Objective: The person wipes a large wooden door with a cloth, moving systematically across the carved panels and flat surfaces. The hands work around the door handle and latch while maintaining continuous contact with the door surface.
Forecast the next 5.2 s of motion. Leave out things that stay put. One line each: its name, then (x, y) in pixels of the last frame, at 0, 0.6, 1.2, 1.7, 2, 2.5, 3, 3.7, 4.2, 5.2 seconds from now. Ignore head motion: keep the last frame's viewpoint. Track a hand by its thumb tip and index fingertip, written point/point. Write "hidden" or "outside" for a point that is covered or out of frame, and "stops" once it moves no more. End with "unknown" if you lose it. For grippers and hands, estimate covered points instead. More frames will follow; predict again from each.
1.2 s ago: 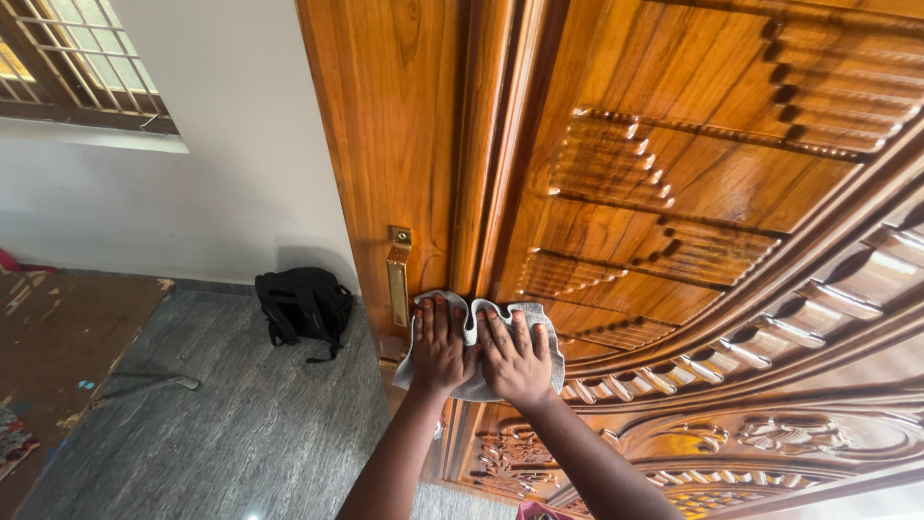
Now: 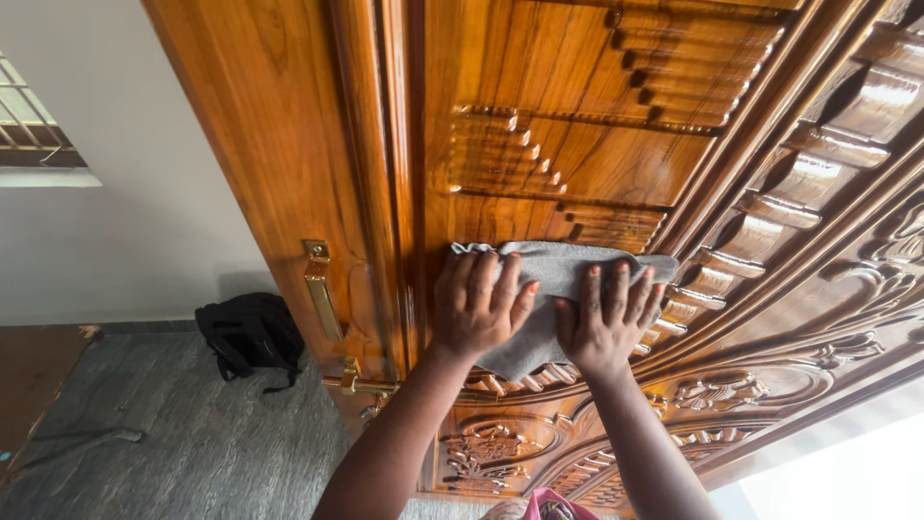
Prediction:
grey cleaning cloth: (549, 300) (630, 292) (545, 207) (492, 295) (488, 328) (520, 341) (585, 297) (609, 290) (516, 325) (589, 303)
left hand: (538, 288)/(513, 248) (630, 309)/(644, 270) (536, 222)/(510, 159) (477, 294)/(465, 251) (476, 322)/(473, 291) (517, 343)/(514, 315) (586, 304)/(578, 262) (607, 275)/(594, 242) (502, 314)/(491, 285) (577, 314)/(574, 281)
right hand: (561, 298)/(595, 263) (637, 297)/(665, 264) (552, 217)/(610, 164) (492, 298)/(519, 258) (493, 328)/(504, 294) (522, 343)/(541, 318) (587, 307)/(635, 277) (615, 301)/(665, 274) (521, 325)/(556, 301) (586, 312)/(628, 285)

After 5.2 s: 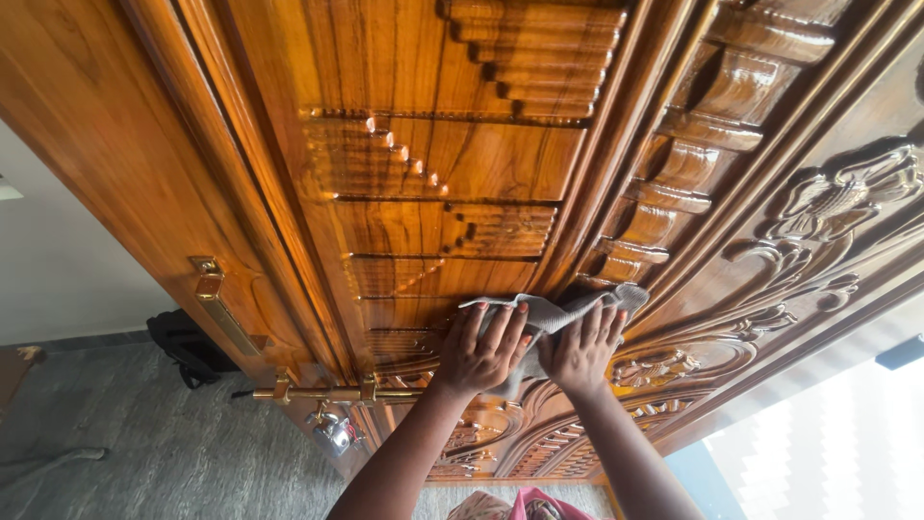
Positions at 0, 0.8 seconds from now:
grey cleaning cloth: (543, 326) (523, 251)
left hand: (530, 341)/(524, 308) (506, 233)/(481, 200)
right hand: (542, 333)/(583, 304) (529, 255)/(579, 212)

